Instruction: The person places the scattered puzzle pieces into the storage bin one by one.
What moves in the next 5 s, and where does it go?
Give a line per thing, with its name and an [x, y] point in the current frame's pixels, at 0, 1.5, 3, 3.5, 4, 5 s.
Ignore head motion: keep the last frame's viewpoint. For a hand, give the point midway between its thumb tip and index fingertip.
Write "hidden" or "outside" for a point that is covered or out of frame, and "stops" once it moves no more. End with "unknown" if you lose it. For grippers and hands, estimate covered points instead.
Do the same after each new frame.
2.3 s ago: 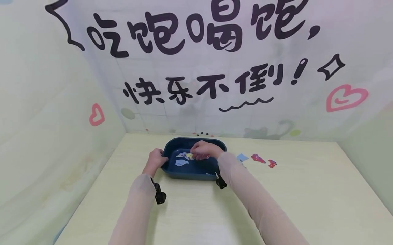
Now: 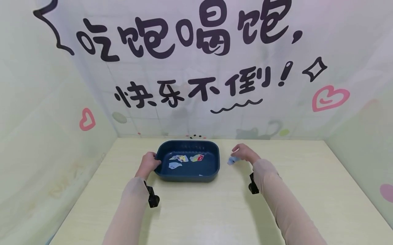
larger light blue puzzle piece: [233, 160] [231, 160] [235, 157] [234, 152] [231, 148] [216, 146]
right hand: [224, 154] [229, 160] [231, 156] [231, 152] [227, 147] [211, 145]

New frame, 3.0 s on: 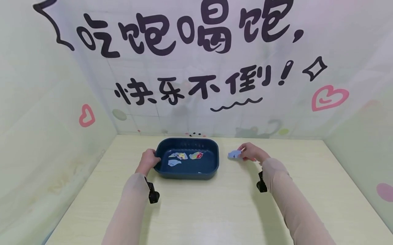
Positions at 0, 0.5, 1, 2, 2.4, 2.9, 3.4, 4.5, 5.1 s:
larger light blue puzzle piece: [235, 155] [233, 150] [230, 146] [215, 144] [208, 145] [198, 151] [194, 156] [191, 161] [191, 163]
right hand: [230, 154] [230, 150] [226, 145] [210, 143] [205, 144] [194, 149] [191, 154] [188, 160] [193, 156]

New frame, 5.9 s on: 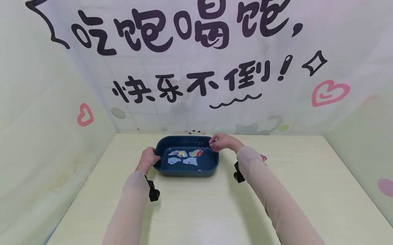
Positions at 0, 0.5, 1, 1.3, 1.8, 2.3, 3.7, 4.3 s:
elongated pink puzzle piece: [248, 154] [248, 154] [248, 154] [248, 154] [248, 154] [246, 153] [235, 142] [224, 141]
right hand: [203, 145] [217, 146] [228, 149] [235, 151] [242, 153] [240, 156] [230, 143] [219, 141]

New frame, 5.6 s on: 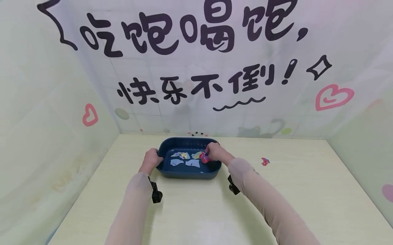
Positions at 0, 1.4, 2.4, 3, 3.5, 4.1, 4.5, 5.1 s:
small red and purple puzzle piece: [265, 162] [265, 162] hidden hidden [265, 161] [264, 158] [261, 155] [258, 153]
right hand: [201, 155] [201, 150] [236, 153] [253, 156] [259, 161] [256, 161] [253, 156] [249, 155]

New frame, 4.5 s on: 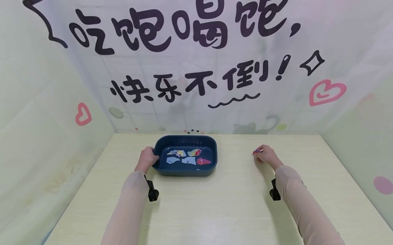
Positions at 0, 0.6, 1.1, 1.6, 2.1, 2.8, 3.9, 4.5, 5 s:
small red and purple puzzle piece: [257, 152] [253, 150] [246, 148] [240, 147] [233, 147] [223, 144] [198, 152] [189, 161] [184, 163]
right hand: [248, 153] [244, 152] [238, 151] [232, 149] [226, 148] [216, 145] [192, 154] [183, 162] [178, 166]

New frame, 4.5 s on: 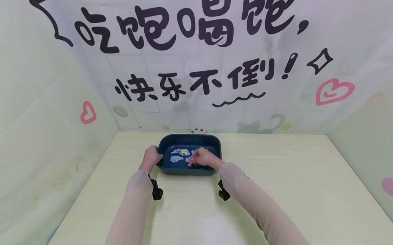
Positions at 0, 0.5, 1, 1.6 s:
small red and purple puzzle piece: [193, 160] [188, 162] [188, 164] [188, 166]

